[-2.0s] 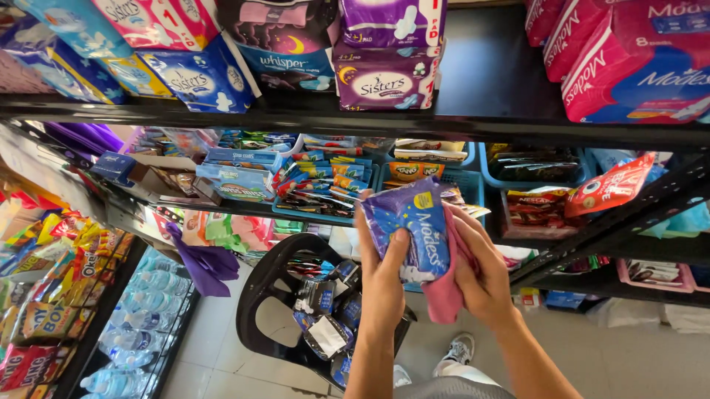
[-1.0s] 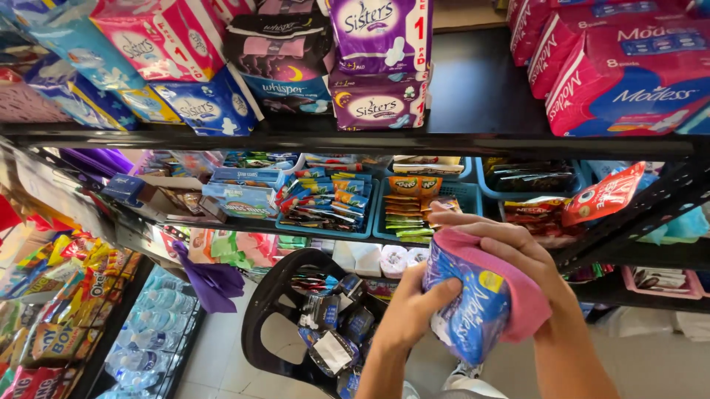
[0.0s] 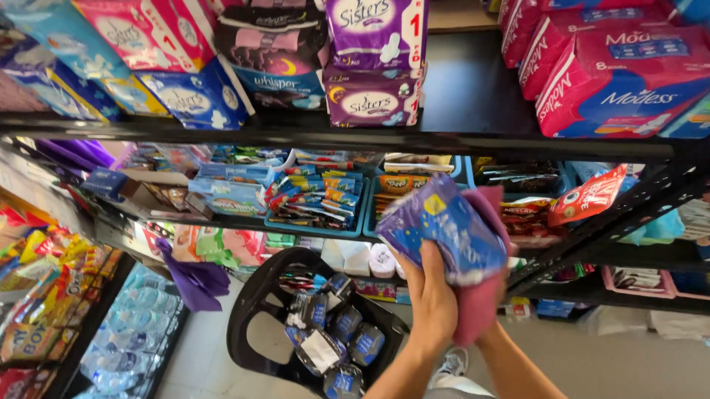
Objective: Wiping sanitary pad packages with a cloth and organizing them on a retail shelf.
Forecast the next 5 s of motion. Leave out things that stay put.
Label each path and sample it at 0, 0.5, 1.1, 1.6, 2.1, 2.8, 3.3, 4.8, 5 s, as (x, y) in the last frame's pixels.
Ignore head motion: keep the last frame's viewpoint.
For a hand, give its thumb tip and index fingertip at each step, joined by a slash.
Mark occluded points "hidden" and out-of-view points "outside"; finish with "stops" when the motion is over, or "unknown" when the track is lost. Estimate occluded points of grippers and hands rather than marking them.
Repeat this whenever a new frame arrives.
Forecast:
pink cloth: (484, 272) (509, 243) (525, 224) (521, 231) (531, 208) (457, 232) (478, 250) (537, 284) (578, 235)
purple-blue Modess pad pack: (444, 231) (456, 245) (466, 238) (449, 231) (456, 238) (440, 246) (446, 241) (494, 259) (526, 273)
left hand: (425, 245)/(398, 219) (440, 263)/(421, 236) (480, 264)/(450, 193) (455, 263)/(416, 212) (467, 267)/(439, 221) (477, 284)/(433, 226) (468, 281)/(436, 217) (471, 284)/(483, 237) (509, 314)/(490, 239)
right hand: (473, 260)/(473, 227) (539, 225)/(494, 202) (544, 225)/(542, 193) (536, 229)/(553, 215) (551, 187)/(551, 169) (455, 271)/(458, 268) (476, 240)/(478, 235) (448, 303)/(459, 265) (459, 314)/(465, 285)

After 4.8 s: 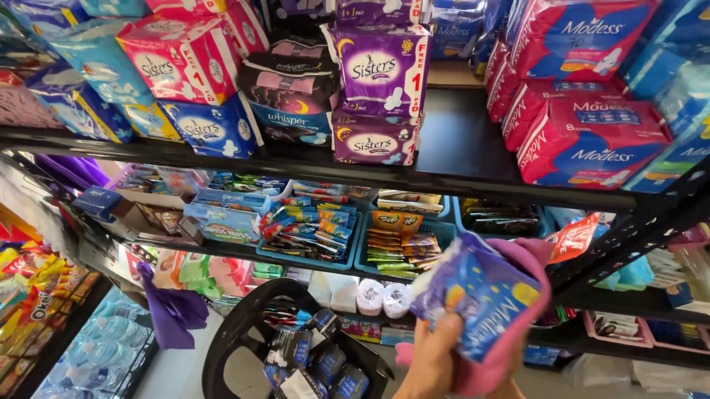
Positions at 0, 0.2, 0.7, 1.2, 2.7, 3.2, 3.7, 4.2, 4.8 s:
pink cloth: (516, 321) (553, 277) (461, 356) (457, 353) (444, 290) (372, 218) (433, 167) (424, 117) (426, 112)
purple-blue Modess pad pack: (477, 295) (508, 312) (453, 261) (466, 264) (470, 203) (481, 75) (443, 22) (442, 19) (446, 29)
left hand: (456, 316)/(467, 273) (490, 346)/(473, 276) (434, 281)/(448, 268) (470, 309)/(469, 277) (454, 235)/(416, 191) (461, 146)/(415, 105) (475, 96)/(454, 60) (473, 61)/(454, 53) (473, 85)/(455, 66)
right hand: (434, 338)/(444, 300) (444, 351)/(449, 322) (454, 289)/(493, 249) (465, 281)/(470, 242) (469, 248)/(459, 164) (471, 133)/(476, 63) (450, 29)/(445, 12) (437, 35)/(443, 18) (436, 29)/(447, 6)

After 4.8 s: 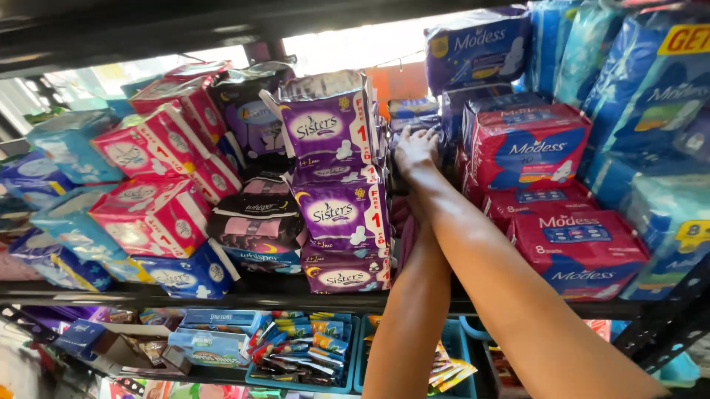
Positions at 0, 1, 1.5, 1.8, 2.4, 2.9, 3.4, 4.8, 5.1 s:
pink cloth: (404, 233) outside outside outside outside outside outside outside outside
purple-blue Modess pad pack: (413, 150) (486, 177) stops
left hand: (446, 205)/(425, 187) outside/(437, 396) outside outside outside outside outside outside outside
right hand: (406, 145)/(412, 124) (477, 383)/(452, 362) outside/(406, 376) outside/(350, 393) outside outside outside outside (538, 398)/outside

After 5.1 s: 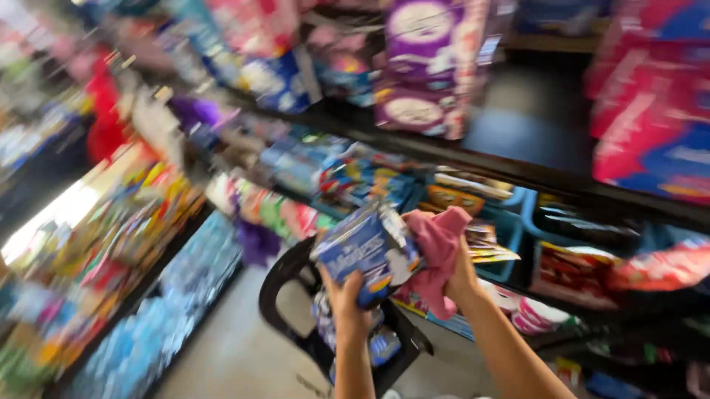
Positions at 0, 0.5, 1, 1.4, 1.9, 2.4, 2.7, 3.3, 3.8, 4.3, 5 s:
pink cloth: (436, 255) (426, 266) (455, 266) (445, 262) (455, 290) (505, 263) (513, 258) (408, 321) (355, 242) (367, 193) (416, 90)
black and blue Modess pad pack: (368, 253) (441, 217) (394, 269) (381, 279) (364, 259) (402, 262) (403, 246) (408, 253) (397, 276) (377, 192) outside
left hand: (357, 274)/(326, 240) (445, 266)/(391, 207) (404, 301)/(396, 238) (388, 314)/(388, 247) (364, 270)/(381, 240) (421, 284)/(398, 249) (416, 274)/(406, 240) (389, 265)/(401, 241) (413, 302)/(411, 216) (478, 210)/(438, 131) (536, 50)/outside
right hand: (466, 219)/(411, 213) (415, 263)/(431, 235) (452, 262)/(444, 232) (438, 278)/(423, 241) (431, 270)/(428, 226) (501, 277)/(477, 233) (496, 263)/(485, 230) (446, 281)/(454, 264) (439, 331)/(460, 214) (480, 227)/(501, 100) outside

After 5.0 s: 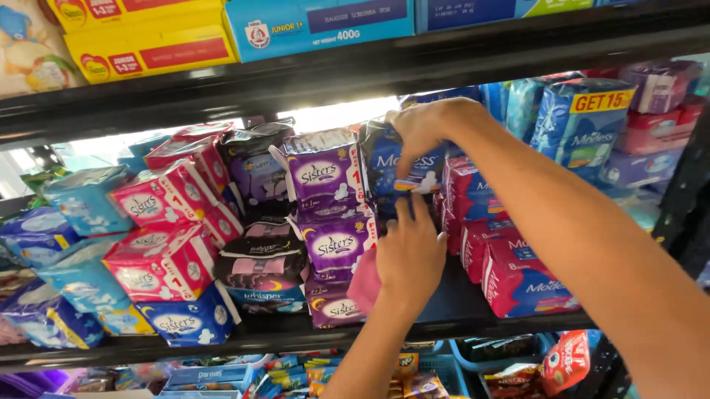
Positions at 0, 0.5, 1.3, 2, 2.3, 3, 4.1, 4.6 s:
pink cloth: (364, 283) (409, 239) (419, 229) (416, 232) (414, 241) (416, 238) (414, 234) (413, 248)
black and blue Modess pad pack: (405, 158) (385, 122) (392, 143) (392, 134) (392, 134) (392, 134) (390, 135) (389, 157)
left hand: (445, 235)/(415, 192) (445, 199)/(425, 185) (429, 224)/(410, 205) (438, 209)/(424, 188) (435, 207)/(418, 184) (435, 208)/(420, 185) (436, 203)/(423, 181) (447, 208)/(428, 189)
right hand: (403, 181)/(396, 121) (391, 148)/(384, 111) (380, 115)/(386, 111) (385, 100)/(386, 88) (399, 93)/(410, 81) (394, 105)/(395, 89) (399, 138)/(393, 122) (407, 165)/(407, 153)

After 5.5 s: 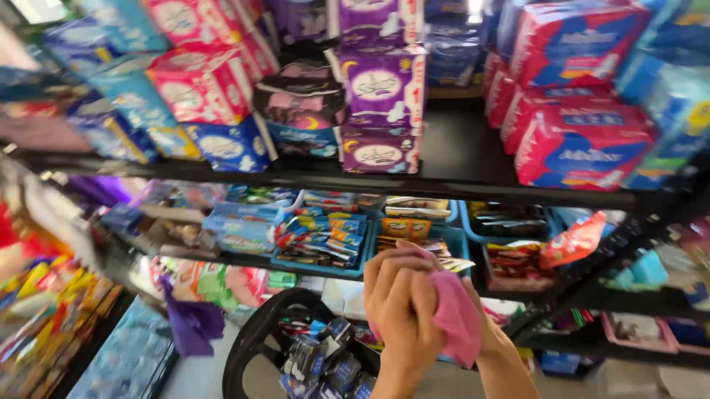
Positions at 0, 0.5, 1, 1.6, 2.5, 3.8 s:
pink cloth: (449, 314) (392, 309) (361, 348) (333, 351) (318, 366) (395, 289)
black and blue Modess pad pack: hidden hidden (290, 359) (290, 359) (283, 354) (306, 309)
left hand: (427, 274)/(430, 277) (301, 344)/(303, 320) outside/(293, 378) (282, 372)/(296, 359) (284, 360)/(271, 366) (325, 343)/(256, 289)
right hand: (462, 276)/(407, 246) (388, 275)/(369, 280) (350, 314)/(337, 328) (323, 338)/(322, 345) (307, 358)/(300, 337) (413, 280)/(415, 240)

